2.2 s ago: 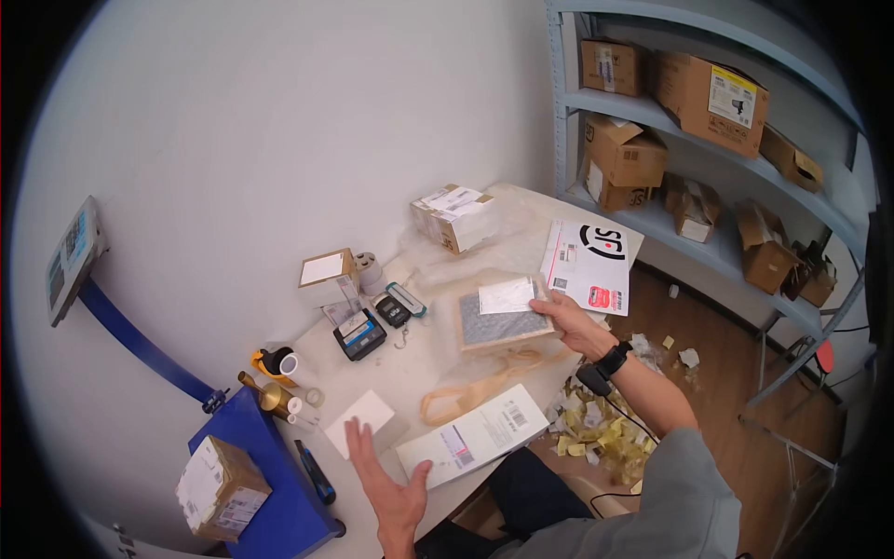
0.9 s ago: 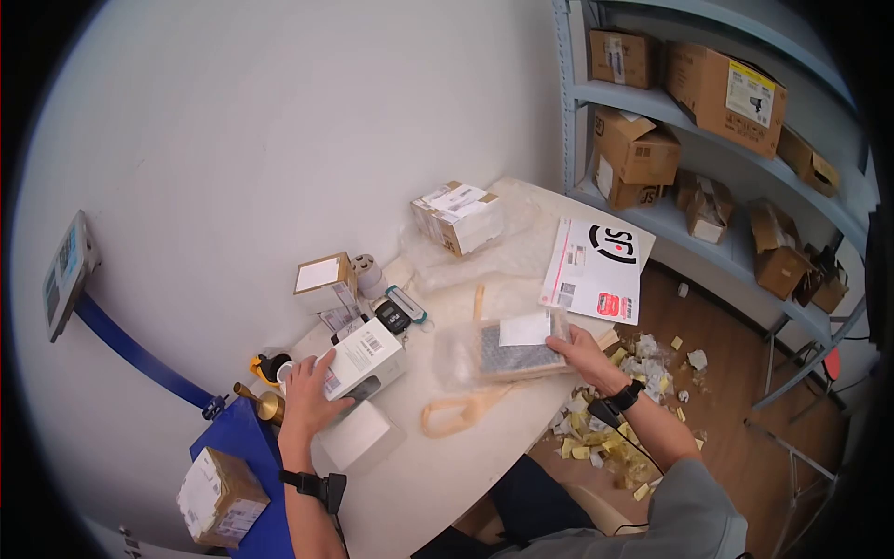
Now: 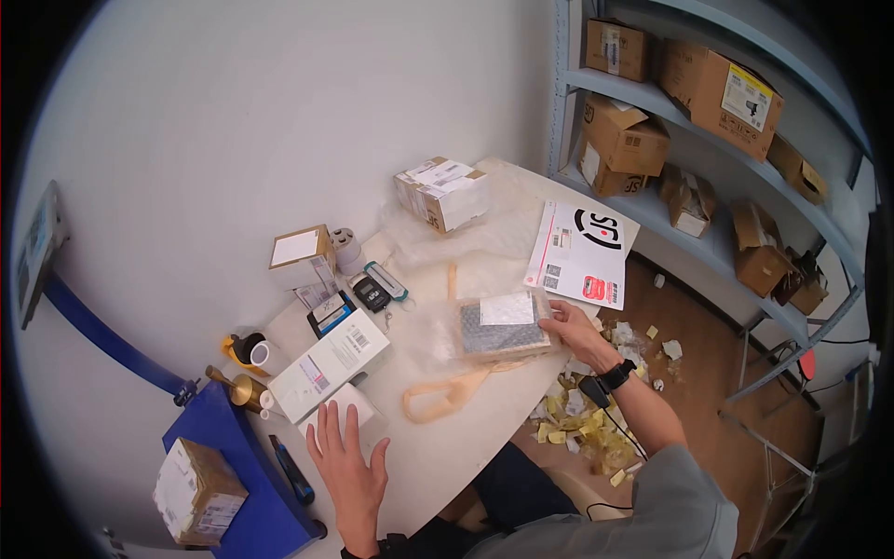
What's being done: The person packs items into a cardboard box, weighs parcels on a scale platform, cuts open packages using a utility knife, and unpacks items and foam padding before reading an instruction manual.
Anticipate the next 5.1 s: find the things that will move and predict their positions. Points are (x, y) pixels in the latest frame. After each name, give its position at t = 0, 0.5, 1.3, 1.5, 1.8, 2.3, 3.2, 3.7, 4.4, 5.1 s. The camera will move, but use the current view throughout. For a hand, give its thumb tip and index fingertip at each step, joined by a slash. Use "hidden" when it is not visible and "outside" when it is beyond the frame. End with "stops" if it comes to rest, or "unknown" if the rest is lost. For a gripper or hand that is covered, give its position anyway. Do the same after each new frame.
bubble-wrapped flat package: (500, 324) (481, 344) (431, 456) (431, 460) (435, 460) (434, 448) (448, 443) (448, 443) (444, 436) (487, 299)
SF cardboard box with shipping labels: (441, 193) (441, 193) (441, 193) (434, 193) (461, 137) (496, 147) (562, 232) (618, 323) (573, 344) (605, 375)
clear bubble wrap sheet: (454, 238) (454, 238) (454, 238) (454, 238) (430, 198) (440, 194) (427, 224) (442, 224) stops
tan packing strap: (454, 390) (454, 390) (454, 390) (454, 390) (454, 390) (454, 390) (454, 390) (454, 390) (454, 390) (522, 283)
left hand: (383, 445)/(352, 410) (460, 404)/(395, 362) (397, 472)/(397, 464) (404, 478)/(392, 472) (408, 480)/(399, 475) (407, 473)/(391, 467) (438, 267)/(419, 222) (474, 326)/(462, 284) (450, 490)/(426, 426) (488, 351)/(475, 305)
right hand: (539, 324)/(539, 305) (541, 348)/(537, 299) (447, 214)/(481, 166) (433, 216)/(465, 174) (479, 154)/(495, 150) (547, 141)/(532, 156) (633, 219)/(600, 220) (689, 329)/(656, 324) (649, 346)/(610, 345) (681, 384)/(643, 378)

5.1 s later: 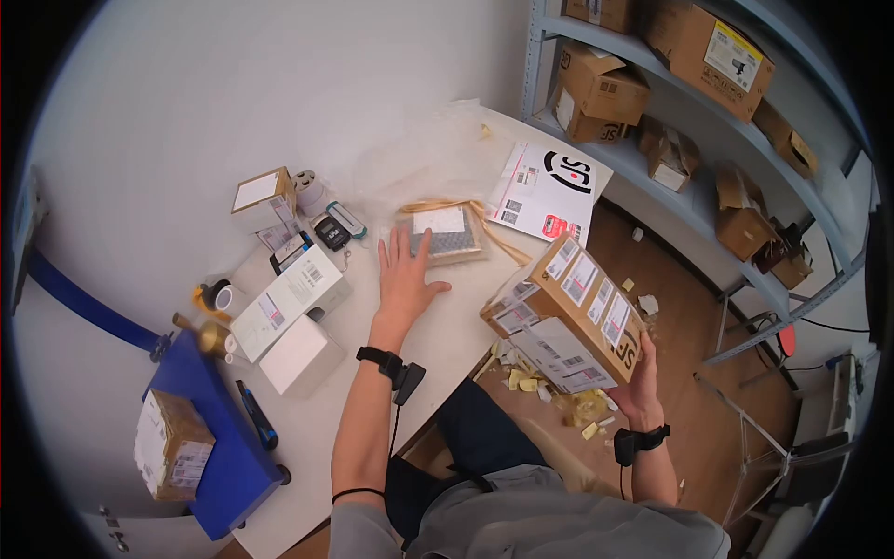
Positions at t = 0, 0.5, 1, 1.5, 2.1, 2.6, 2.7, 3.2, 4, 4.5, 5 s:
SF cardboard box with shipping labels: (566, 317) (431, 348) (401, 370) (361, 431) (357, 433) (343, 439) (343, 443) (334, 455) (341, 450) (349, 440) (360, 432)
blue and black utility knife: (257, 415) (257, 415) (257, 415) (257, 415) (257, 415) (257, 415) (257, 415) (257, 415) (265, 418) (217, 394) (436, 370)
left hand: (443, 286)/(429, 239) (307, 383)/(298, 361) (383, 415)/(347, 389) (360, 474)/(302, 461) (373, 473)/(312, 455) (368, 475)/(308, 457) (368, 476)/(307, 458) (377, 484)/(308, 466) (379, 483)/(312, 465) (381, 481)/(312, 464) (409, 477)/(335, 429)
right hand: (647, 332)/(607, 323) (494, 290)/(470, 320) (454, 297)/(449, 335) (410, 388)/(408, 372) outside/(236, 409) (255, 317)/(232, 297) (156, 355)/(162, 345) (280, 420)/(262, 414) (269, 426)/(275, 413) (239, 407)/(254, 393) (452, 384)/(437, 361)

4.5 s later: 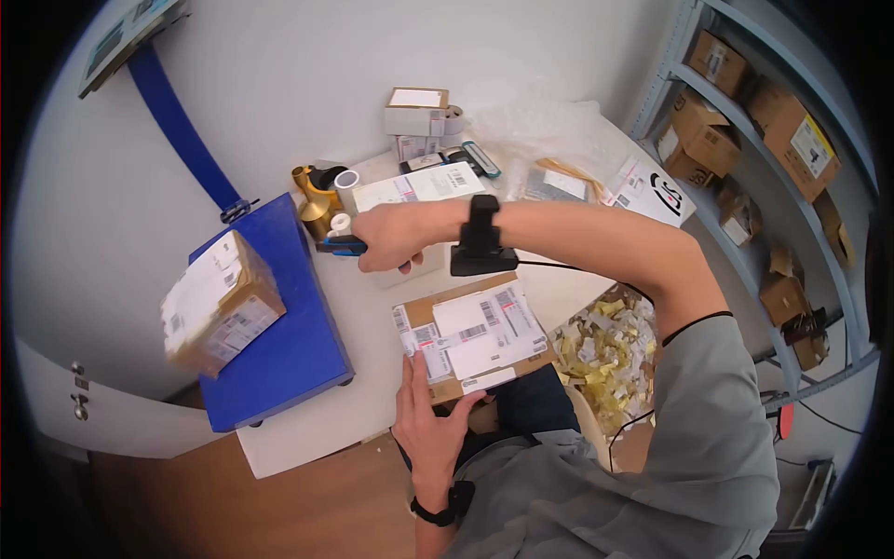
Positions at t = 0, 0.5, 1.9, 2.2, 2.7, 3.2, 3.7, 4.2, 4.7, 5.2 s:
SF cardboard box with shipping labels: (471, 337) (496, 325) (487, 341) (488, 340) (493, 343) (498, 339) (472, 316) (468, 310) (460, 314) (459, 314)
blue and black utility knife: (344, 246) (584, 284) (542, 292) (537, 290) (565, 276) (582, 317) (598, 328) (541, 327) (516, 337) (512, 343)
left hand: (481, 392)/(419, 355) (522, 386)/(480, 313) (542, 368)/(504, 304) (541, 367)/(505, 304) (540, 367)/(505, 303) (541, 369)/(515, 305) (488, 390)/(517, 323) (476, 394)/(491, 354) (471, 388)/(471, 385) (467, 386)/(476, 382)
right hand: (366, 268)/(386, 260) (593, 300)/(578, 282) (557, 312)/(548, 279) (558, 312)/(543, 281) (590, 313)/(577, 285) (599, 339)/(585, 309) (625, 330)/(598, 321) (576, 311)/(538, 309) (558, 319)/(511, 324) (557, 325)/(512, 327)

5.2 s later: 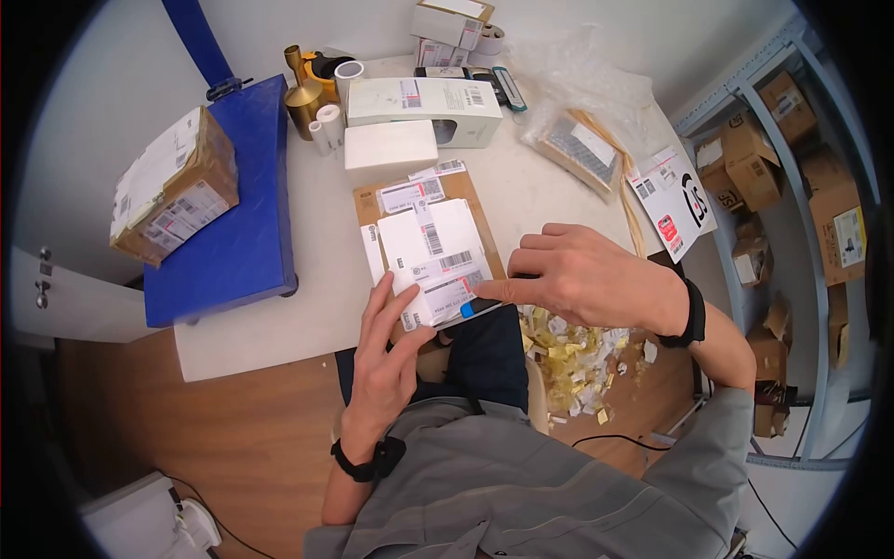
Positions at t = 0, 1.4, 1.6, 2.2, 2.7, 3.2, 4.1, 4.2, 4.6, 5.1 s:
SF cardboard box with shipping labels: (429, 249) (433, 246) (434, 247) (434, 248) (437, 247) (440, 244) (447, 245) (447, 245) (445, 243) (454, 244)
blue and black utility knife: (479, 306) (475, 309) (467, 319) (481, 312) (497, 307) (513, 306) (513, 261) (510, 255) stops
left hand: (415, 336)/(426, 335) (430, 332)/(423, 329) (431, 331)/(424, 329) (430, 332)/(424, 331) (430, 332)/(425, 330) (431, 329)/(428, 328) (462, 330)/(479, 317) (462, 330)/(480, 320) (462, 332)/(476, 322) (474, 319)/(485, 316)
right hand: (540, 300)/(486, 286) (531, 310)/(504, 285) (525, 320)/(485, 294) (539, 315)/(505, 288) (553, 312)/(527, 284) (566, 303)/(539, 282) (519, 294)/(517, 242) (511, 292)/(510, 240) stops

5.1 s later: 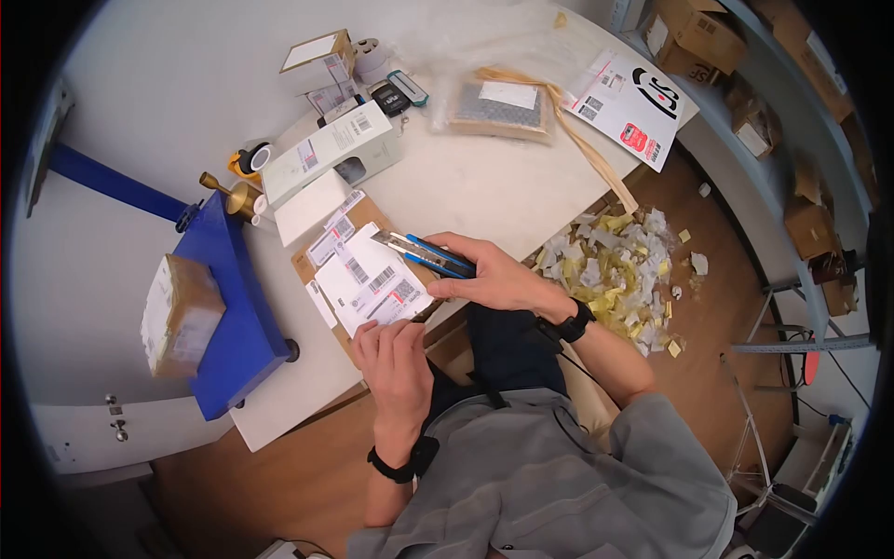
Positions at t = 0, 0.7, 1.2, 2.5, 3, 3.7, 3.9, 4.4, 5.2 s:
SF cardboard box with shipping labels: (365, 277) (361, 277) (357, 276) (343, 317) (348, 326) (353, 327) (352, 326) (354, 325) (359, 326)
blue and black utility knife: (426, 254) (433, 254) (459, 247) (416, 246) (430, 270) (440, 274) (441, 273) (444, 276) (453, 298)
left hand: (417, 332)/(418, 329) (407, 333)/(398, 329) (369, 348)/(361, 329) (311, 375)/(314, 350) (317, 382)/(323, 365) (320, 381)/(326, 364) (319, 379)/(327, 361) (327, 381)/(334, 364) (327, 379)/(332, 362)
right hand: (431, 293)/(420, 248) (429, 289)/(421, 257) (454, 251)/(444, 257) (399, 265)/(409, 251) (404, 295)/(414, 284) (411, 298)/(419, 290) (413, 297)/(420, 291) (420, 295)/(422, 293) (426, 307)/(431, 293)

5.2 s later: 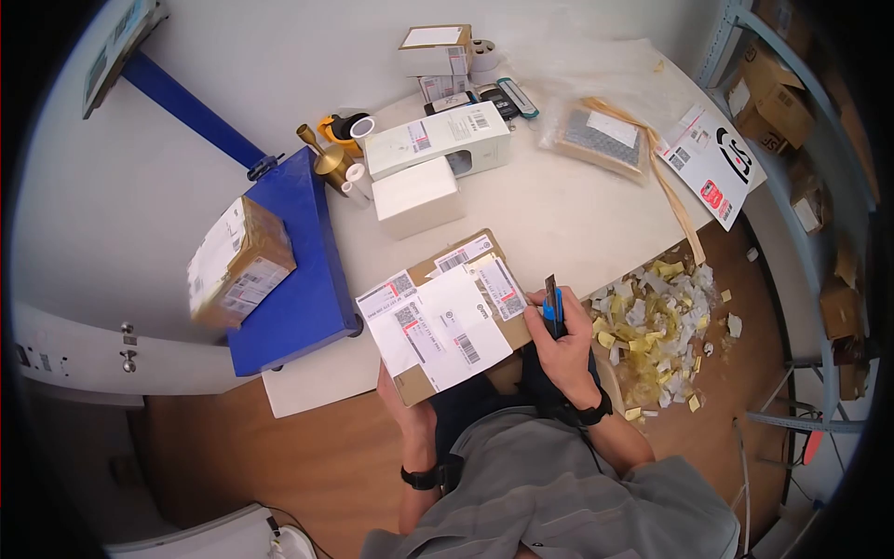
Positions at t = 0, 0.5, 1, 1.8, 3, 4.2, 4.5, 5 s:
SF cardboard box with shipping labels: (446, 316) (443, 317) (450, 311) (491, 277) (496, 254) (443, 291) (462, 313) (457, 331)
blue and black utility knife: (553, 307) (536, 345) (545, 331) (591, 287) (565, 341) (497, 412) (477, 429) (570, 220)
left hand: (390, 362)/(397, 346) (392, 377)/(403, 355) (385, 368)/(411, 349) (468, 363)/(406, 304) (515, 336)/(437, 294) (425, 354)/(422, 322) (415, 376)/(421, 346) (436, 378)/(404, 346)
right hand: (526, 311)/(533, 298) (518, 339)/(531, 300) (519, 329)/(538, 288) (571, 299)/(556, 295) (529, 338)/(532, 318) (493, 379)/(495, 344) (477, 409)/(465, 391) (586, 233)/(586, 214)

